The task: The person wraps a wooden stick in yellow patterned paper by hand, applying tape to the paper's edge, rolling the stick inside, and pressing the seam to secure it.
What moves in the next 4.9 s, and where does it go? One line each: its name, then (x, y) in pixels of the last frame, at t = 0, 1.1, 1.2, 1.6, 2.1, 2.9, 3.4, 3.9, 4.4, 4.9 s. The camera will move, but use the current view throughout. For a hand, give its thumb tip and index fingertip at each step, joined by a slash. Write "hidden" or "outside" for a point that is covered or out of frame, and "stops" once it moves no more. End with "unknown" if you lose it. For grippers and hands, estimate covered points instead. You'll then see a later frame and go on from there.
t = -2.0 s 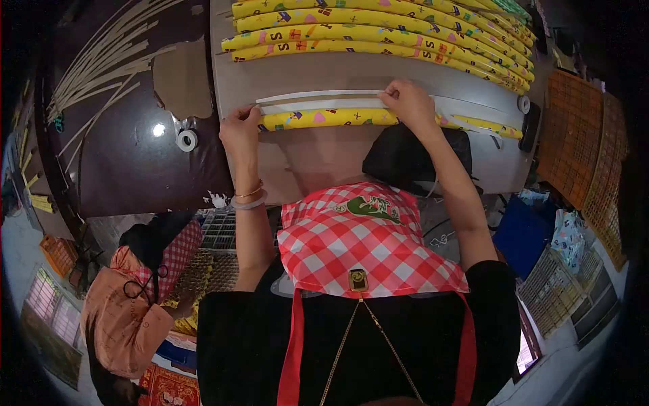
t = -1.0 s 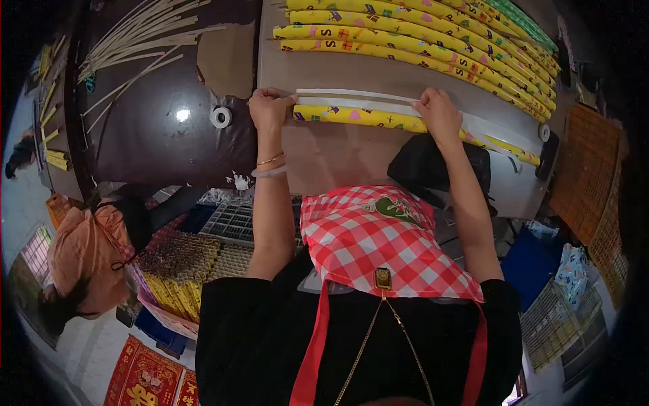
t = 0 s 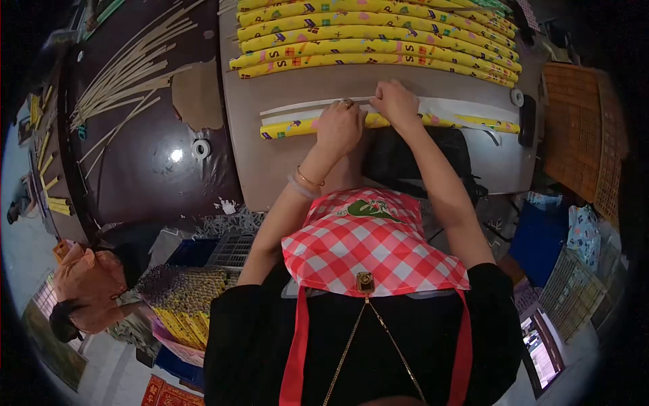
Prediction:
long thin wooden strip: (365, 101) (364, 103) (364, 103) (364, 103) (366, 102) (391, 101) (388, 99) stops
white tape backing strip: (471, 124) (471, 124) (471, 124) (471, 124) (471, 124) (484, 132) (524, 131) (514, 139) stops
left hand: (361, 112)/(358, 110) (286, 111)/(288, 113) (278, 112)/(284, 114) (235, 113)/(240, 114) (358, 101)/(352, 98) stops
right hand: (374, 102)/(382, 98) (372, 102)/(383, 100) (372, 102)/(383, 100) (373, 102)/(381, 99) (374, 102)/(380, 97) (441, 110)/(444, 104) (528, 127)/(528, 123) (417, 97)/(413, 106) (460, 111)/(464, 112) (457, 107)/(460, 107)

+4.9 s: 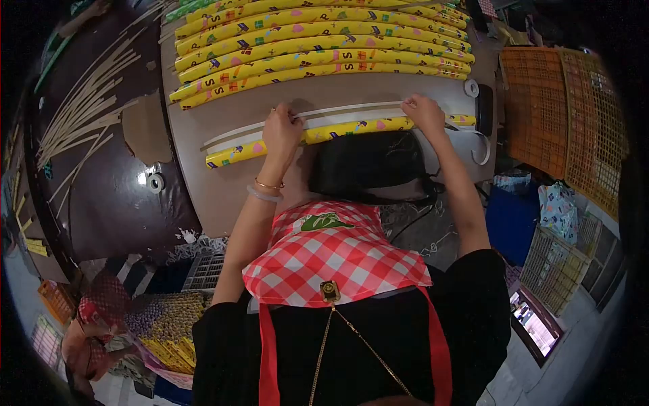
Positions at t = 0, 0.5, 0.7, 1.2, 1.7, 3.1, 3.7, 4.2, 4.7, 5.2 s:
yellow patterned paper roll: (328, 132) (328, 132) (329, 133) (331, 132) (333, 131) (309, 133) (344, 124) (352, 127) (341, 123) (359, 124)
long thin wooden strip: (328, 113) (327, 114) (328, 113) (330, 112) (332, 112) (306, 113) (349, 104) (353, 108) (343, 105) (360, 106)
white tape backing strip: (465, 130) (465, 130) (465, 130) (463, 130) (460, 129) (442, 135) (452, 138) (468, 147) (477, 134) (489, 140)
left hand: (301, 119)/(292, 113) (302, 120)/(292, 115) (301, 121)/(292, 115) (302, 119)/(292, 113) (302, 119)/(290, 114) (257, 123)/(244, 112) (345, 106)/(338, 100) (346, 107)/(340, 104) (342, 106)/(334, 103) (342, 106)/(333, 102)
right hand: (403, 106)/(408, 104) (402, 106)/(406, 105) (403, 106)/(407, 105) (382, 105)/(388, 101) (357, 112)/(367, 105) (368, 122)/(372, 116) (368, 123)/(370, 117) (404, 115)/(414, 113) (446, 113)/(450, 111) (471, 111)/(475, 105)

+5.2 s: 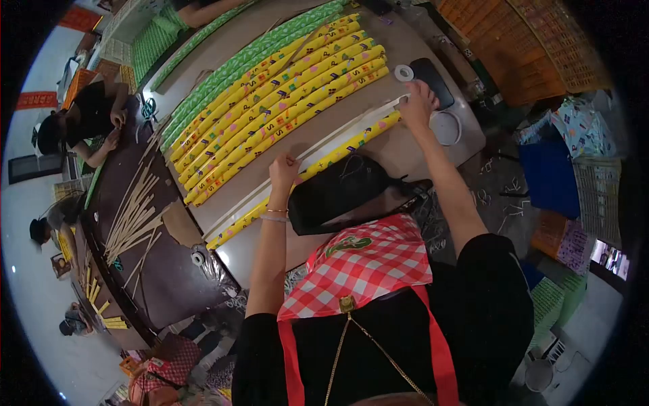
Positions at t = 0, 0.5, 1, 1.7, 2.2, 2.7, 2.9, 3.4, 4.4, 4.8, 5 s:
white tape backing strip: (438, 112) (413, 125) (411, 123) (406, 109) (405, 109) (397, 107) (397, 107) (403, 106) (400, 104) (417, 105) (415, 105)
left hand: (298, 161)/(292, 161) (301, 161)/(293, 162) (302, 161)/(294, 162) (304, 161)/(295, 160) (303, 159)/(295, 161) (303, 160)/(296, 162) (304, 160)/(296, 161) (303, 160)/(295, 160) (340, 132)/(336, 130) stops
right hand: (402, 98)/(402, 90) (352, 117)/(349, 115) (358, 120)/(362, 118) (360, 121)/(362, 120) (361, 117)/(362, 118) (331, 137)/(331, 128) (328, 142)/(328, 130) (353, 121)/(354, 117) (353, 118)/(353, 115) (371, 117)/(377, 113) (371, 117)/(377, 112)

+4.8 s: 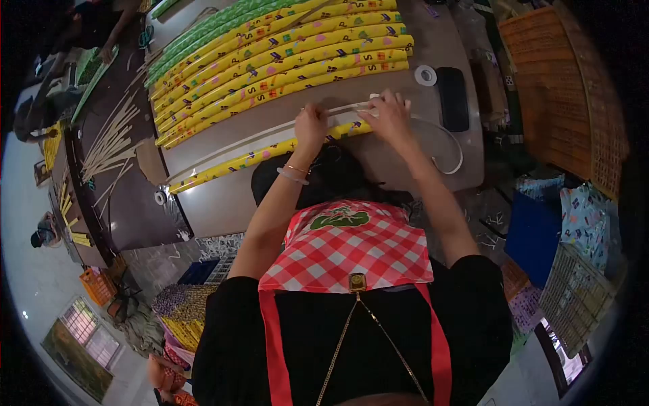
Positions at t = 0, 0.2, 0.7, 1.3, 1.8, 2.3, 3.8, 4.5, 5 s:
yellow patterned paper roll: (286, 146) (286, 146) (285, 145) (286, 145) (285, 146) (285, 144) (304, 142) (274, 151) (271, 151)
long thin wooden strip: (282, 129) (283, 128) (281, 128) (283, 129) (281, 130) (282, 129) (283, 129) (273, 133) (266, 133)
white tape backing strip: (420, 119) (418, 117) (419, 119) (427, 121) (428, 123) (430, 123) (437, 128) (420, 116) (412, 115)
left hand: (326, 112)/(318, 110) (324, 112)/(318, 111) (322, 116)/(316, 113) (320, 117)/(316, 111) (319, 116)/(318, 109) (335, 118)/(347, 105) (341, 116)/(359, 98) (343, 110)/(345, 102) (347, 110)/(350, 102)
right hand: (363, 111)/(371, 109) (363, 110)/(372, 107) (375, 107)/(379, 107) (389, 102)/(393, 101) (391, 106)/(394, 105) (392, 105)/(396, 105) (397, 104)/(401, 103) (372, 105)/(372, 99) (367, 109)/(366, 104)

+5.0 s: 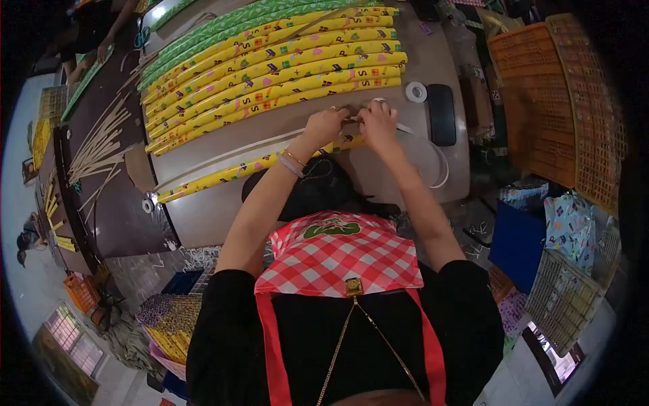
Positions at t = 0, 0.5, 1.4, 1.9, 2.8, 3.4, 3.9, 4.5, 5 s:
white tape backing strip: (406, 129) (404, 130) (404, 129) (403, 128) (419, 133) (425, 138) (424, 138) (420, 138) (419, 137)
right hand: (362, 123)/(362, 117) (361, 128)/(361, 123) (362, 123)/(362, 118) (360, 125)/(359, 121) (374, 116)/(380, 119) (380, 106)/(389, 117) (373, 119)/(382, 120) (378, 120)/(382, 119) (378, 119)/(381, 118)

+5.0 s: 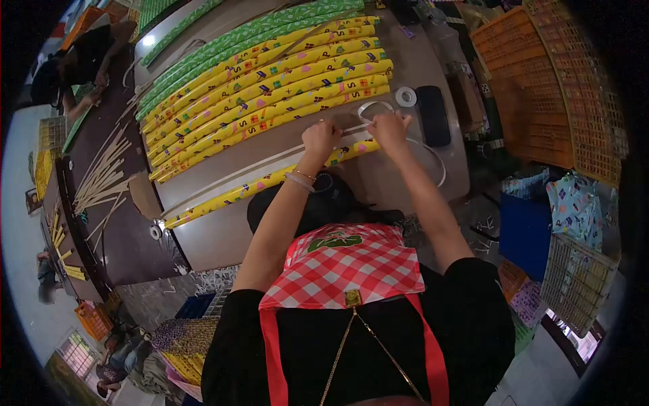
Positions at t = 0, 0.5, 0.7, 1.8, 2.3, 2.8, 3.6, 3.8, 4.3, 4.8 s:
yellow patterned paper roll: (272, 179) (273, 178) (274, 178) (279, 176) (287, 173) stops
long thin wooden strip: (267, 162) (268, 162) (269, 162) (274, 160) (282, 157) stops
white tape backing strip: (414, 141) (413, 140) (412, 140) (412, 141) (418, 142) (425, 145) (426, 145) (427, 145) (430, 148) (398, 118)
left hand: (340, 132)/(333, 132) (341, 131)/(332, 130) (339, 133)/(332, 130) (364, 144)/(362, 138) (365, 143)/(363, 132) (365, 143)/(365, 130) (369, 141)/(372, 132) stops
right hand: (372, 128)/(375, 127) (372, 127)/(376, 126) (372, 128)/(376, 126) (369, 128)/(374, 124) (375, 125)/(378, 126) (382, 127)/(382, 125) (390, 123)/(389, 122) (390, 124)/(389, 122) (395, 126)/(396, 124) (396, 131)/(400, 124)

